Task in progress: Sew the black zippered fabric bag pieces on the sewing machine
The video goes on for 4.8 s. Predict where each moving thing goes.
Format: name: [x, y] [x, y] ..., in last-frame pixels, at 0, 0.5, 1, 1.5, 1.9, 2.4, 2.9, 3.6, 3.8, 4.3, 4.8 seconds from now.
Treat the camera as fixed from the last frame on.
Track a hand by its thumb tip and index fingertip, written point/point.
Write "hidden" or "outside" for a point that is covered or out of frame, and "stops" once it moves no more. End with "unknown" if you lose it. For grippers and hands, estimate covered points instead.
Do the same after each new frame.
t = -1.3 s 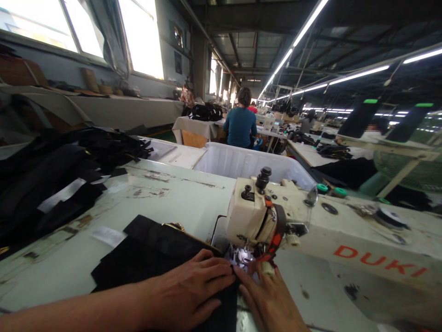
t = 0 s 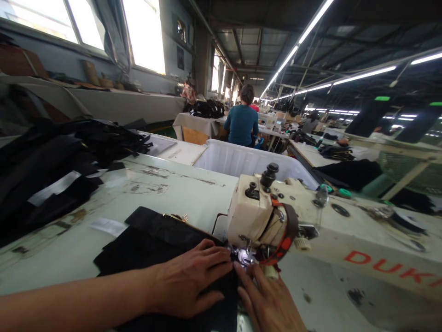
black zippered fabric bag piece: [171, 258] [171, 259] [171, 254] [172, 259] [172, 265] [171, 261] [170, 253] [170, 250] [171, 250] [173, 247] [175, 245]
left hand: [222, 299]/[239, 271] [223, 298]/[240, 268] [222, 302]/[241, 269] [223, 294]/[237, 269] [231, 278]/[237, 279] [229, 284]/[240, 281] [224, 293]/[236, 286] [226, 288]/[237, 284] [229, 283]/[240, 277] [222, 285]/[238, 272] [223, 286]/[237, 267]
right hand: [243, 288]/[236, 264] [244, 289]/[237, 264] [242, 291]/[237, 265] [247, 288]/[241, 269] [240, 301]/[234, 288] [241, 302]/[233, 290] [254, 291]/[235, 271] [250, 286]/[235, 268] [253, 287]/[237, 264] [259, 295]/[238, 275] [254, 293]/[233, 272]

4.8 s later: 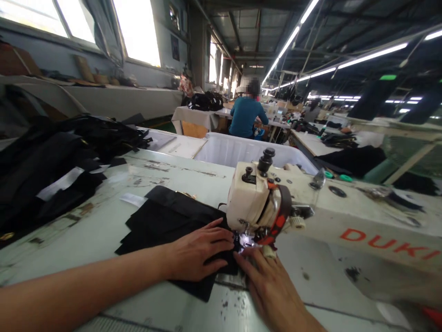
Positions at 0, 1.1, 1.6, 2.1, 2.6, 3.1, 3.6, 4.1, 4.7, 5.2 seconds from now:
black zippered fabric bag piece: [178, 232] [187, 235] [184, 237] [179, 235] [176, 237] [176, 234] [177, 226] [182, 217] [186, 208] [160, 261]
left hand: [225, 267]/[238, 250] [226, 261]/[225, 262] [228, 258]/[232, 260] [229, 269]/[238, 267] [227, 272]/[235, 275] [228, 272]/[239, 276] [223, 268]/[238, 268] [223, 254]/[236, 256] [223, 236]/[232, 236] [202, 263]/[212, 227]
right hand: [255, 273]/[235, 255] [253, 274]/[245, 266] [248, 286]/[240, 270] [241, 293]/[235, 286] [243, 293]/[237, 285] [251, 285]/[234, 268] [251, 274]/[233, 260] [252, 272]/[238, 250] [251, 270]/[239, 249] [254, 274]/[240, 259]

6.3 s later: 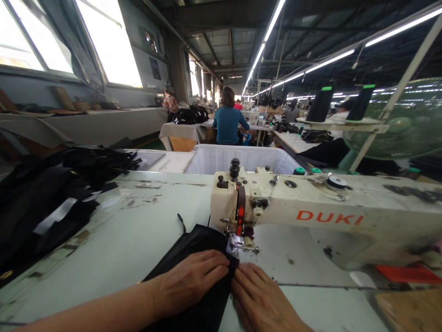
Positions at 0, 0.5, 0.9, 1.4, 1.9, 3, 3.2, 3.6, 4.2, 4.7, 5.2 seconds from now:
black zippered fabric bag piece: [193, 281] [195, 274] [191, 270] [192, 270] [190, 267] [188, 278] [190, 274] [189, 272] [191, 294] [187, 310] [185, 323]
left hand: [221, 275]/[230, 273] [223, 270]/[233, 269] [205, 282]/[235, 264] [218, 274]/[232, 260] [218, 274]/[231, 268] [223, 269]/[229, 257] [225, 260]/[227, 253] [225, 262]/[228, 253] [227, 253]/[228, 248] outside outside
right hand: [234, 292]/[227, 278] [230, 294]/[228, 275] [228, 292]/[228, 272] [230, 288]/[228, 273] [229, 288]/[228, 271] [244, 266]/[229, 253] [240, 261]/[229, 245] [240, 263]/[228, 245] [246, 260]/[232, 250] outside outside

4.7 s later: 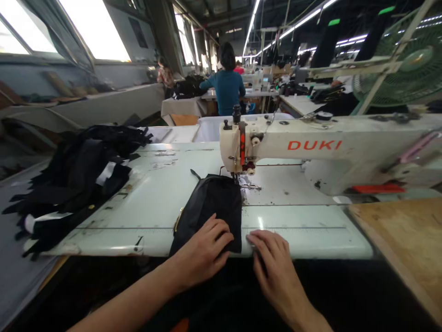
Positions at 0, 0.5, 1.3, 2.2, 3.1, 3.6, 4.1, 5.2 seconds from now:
left hand: [226, 250]/[235, 244] [227, 253]/[234, 242] [224, 239]/[229, 239] [219, 229]/[224, 233] [228, 247]/[243, 247] [228, 250]/[242, 253] [230, 257]/[242, 256] [232, 255]/[233, 258]
right hand: [260, 255]/[247, 238] [253, 261]/[240, 243] [250, 251]/[237, 234] [241, 245]/[230, 242] [247, 263]/[242, 268] [234, 261]/[228, 263] [237, 258]/[230, 260] [250, 258]/[241, 252]

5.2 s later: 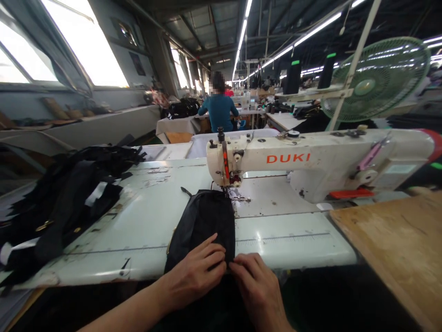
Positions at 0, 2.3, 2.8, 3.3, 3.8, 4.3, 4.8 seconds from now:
black zippered fabric bag piece: [204, 231] [198, 208] [198, 200] [200, 192] [201, 185] [200, 186] [193, 208]
left hand: [222, 269]/[224, 273] [225, 219]/[229, 198] [222, 211]/[227, 200] [219, 208]/[223, 212] [220, 199]/[226, 201] [208, 191]/[210, 180] [219, 239]/[220, 222]

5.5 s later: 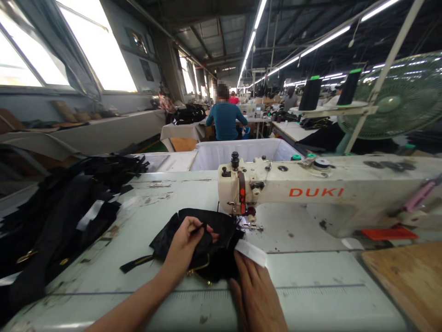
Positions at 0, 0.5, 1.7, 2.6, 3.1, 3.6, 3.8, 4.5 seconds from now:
left hand: [208, 227]/[201, 228] [207, 218]/[200, 217] [226, 253]/[240, 234] [225, 266]/[240, 236] [230, 252]/[239, 232] [233, 248]/[238, 230] [232, 247]/[238, 233] [234, 244]/[239, 230]
right hand: [236, 278]/[235, 253] [236, 257]/[232, 243] [239, 261]/[231, 243] [243, 262]/[233, 250] [247, 260]/[236, 244] [249, 238]/[235, 231] [250, 237]/[237, 229] [251, 236]/[238, 229]

